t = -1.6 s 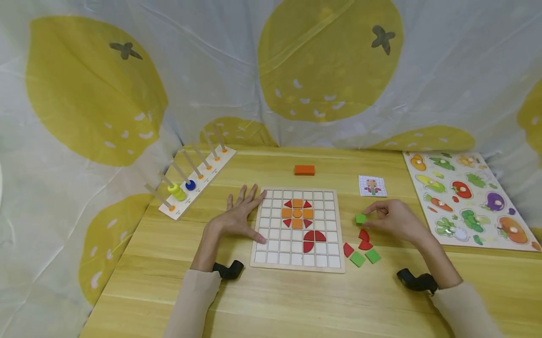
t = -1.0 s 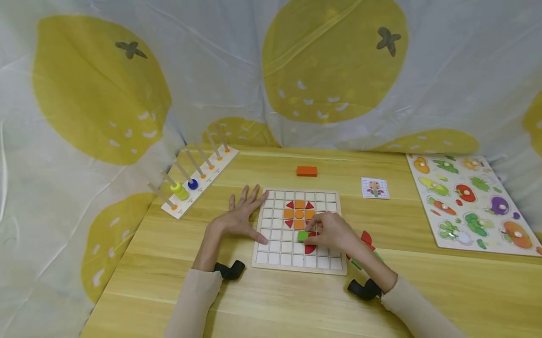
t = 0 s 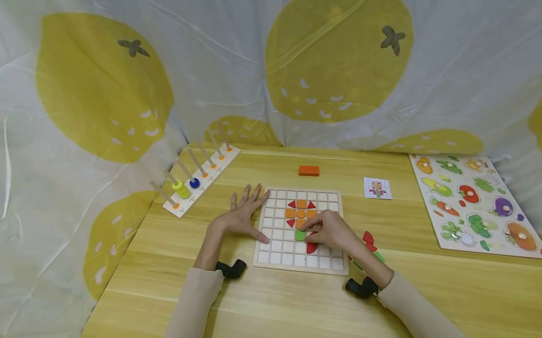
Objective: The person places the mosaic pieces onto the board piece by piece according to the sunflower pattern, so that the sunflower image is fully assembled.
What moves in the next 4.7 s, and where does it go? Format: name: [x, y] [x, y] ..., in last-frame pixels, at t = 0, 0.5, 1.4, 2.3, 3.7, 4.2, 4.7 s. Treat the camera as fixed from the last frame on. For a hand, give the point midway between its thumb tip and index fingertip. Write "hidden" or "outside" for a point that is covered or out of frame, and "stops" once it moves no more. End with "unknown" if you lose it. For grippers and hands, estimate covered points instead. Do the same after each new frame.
green square tile: [357, 265] [357, 265] [361, 261] [364, 233] [302, 247] stops
right hand: [297, 238] [304, 235] [353, 255] [359, 236] [301, 250] stops

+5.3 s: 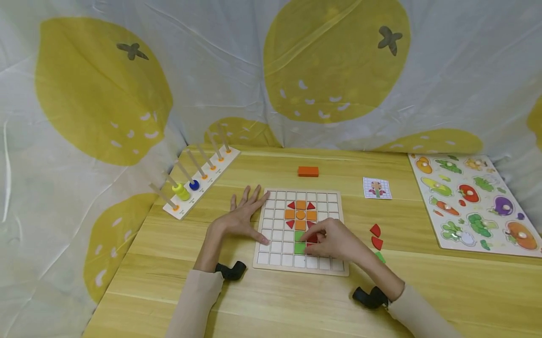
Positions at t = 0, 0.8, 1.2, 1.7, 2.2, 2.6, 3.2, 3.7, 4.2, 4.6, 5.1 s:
green square tile: [380, 257] [369, 253] [363, 242] [335, 245] [303, 258] stops
right hand: [299, 249] [368, 254] [360, 245] [333, 249] [301, 262] [297, 262] [291, 264] [291, 265] [317, 243] [343, 241] [348, 235]

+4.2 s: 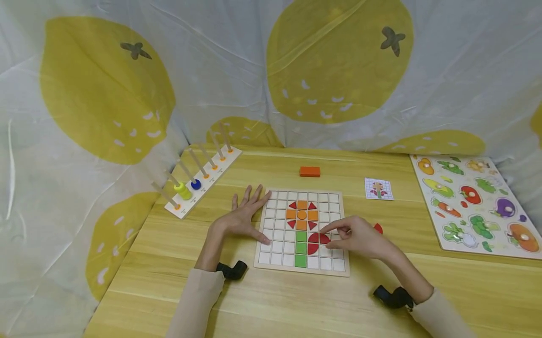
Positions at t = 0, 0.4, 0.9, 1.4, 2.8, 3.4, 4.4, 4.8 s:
red quarter-circle tile: [351, 240] [350, 239] [355, 233] [355, 236] [341, 231] [294, 234] [289, 235] [289, 236]
right hand: [318, 243] [344, 241] [350, 236] [350, 239] [334, 235] [288, 238] [282, 238] [296, 232]

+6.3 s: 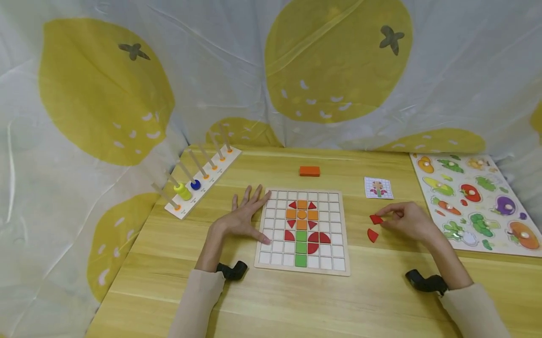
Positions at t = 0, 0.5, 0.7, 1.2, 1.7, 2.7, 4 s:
red quarter-circle tile: [376, 219] [374, 218] [371, 215] [310, 226] [280, 235] stops
right hand: [374, 221] [370, 221] [366, 219] [307, 228] [275, 237] [278, 237] [360, 235]

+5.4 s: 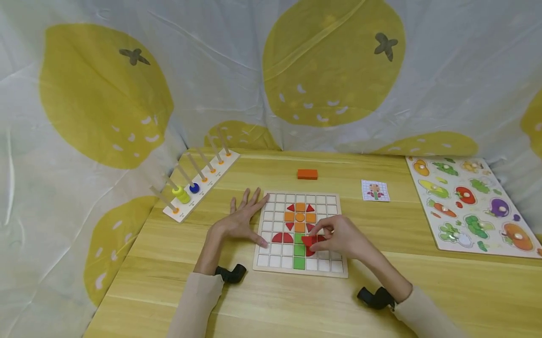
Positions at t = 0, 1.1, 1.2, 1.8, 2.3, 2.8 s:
red quarter-circle tile: [308, 241] [288, 249] [289, 249] [288, 249] [288, 249] hidden
right hand: [307, 246] [284, 253] stops

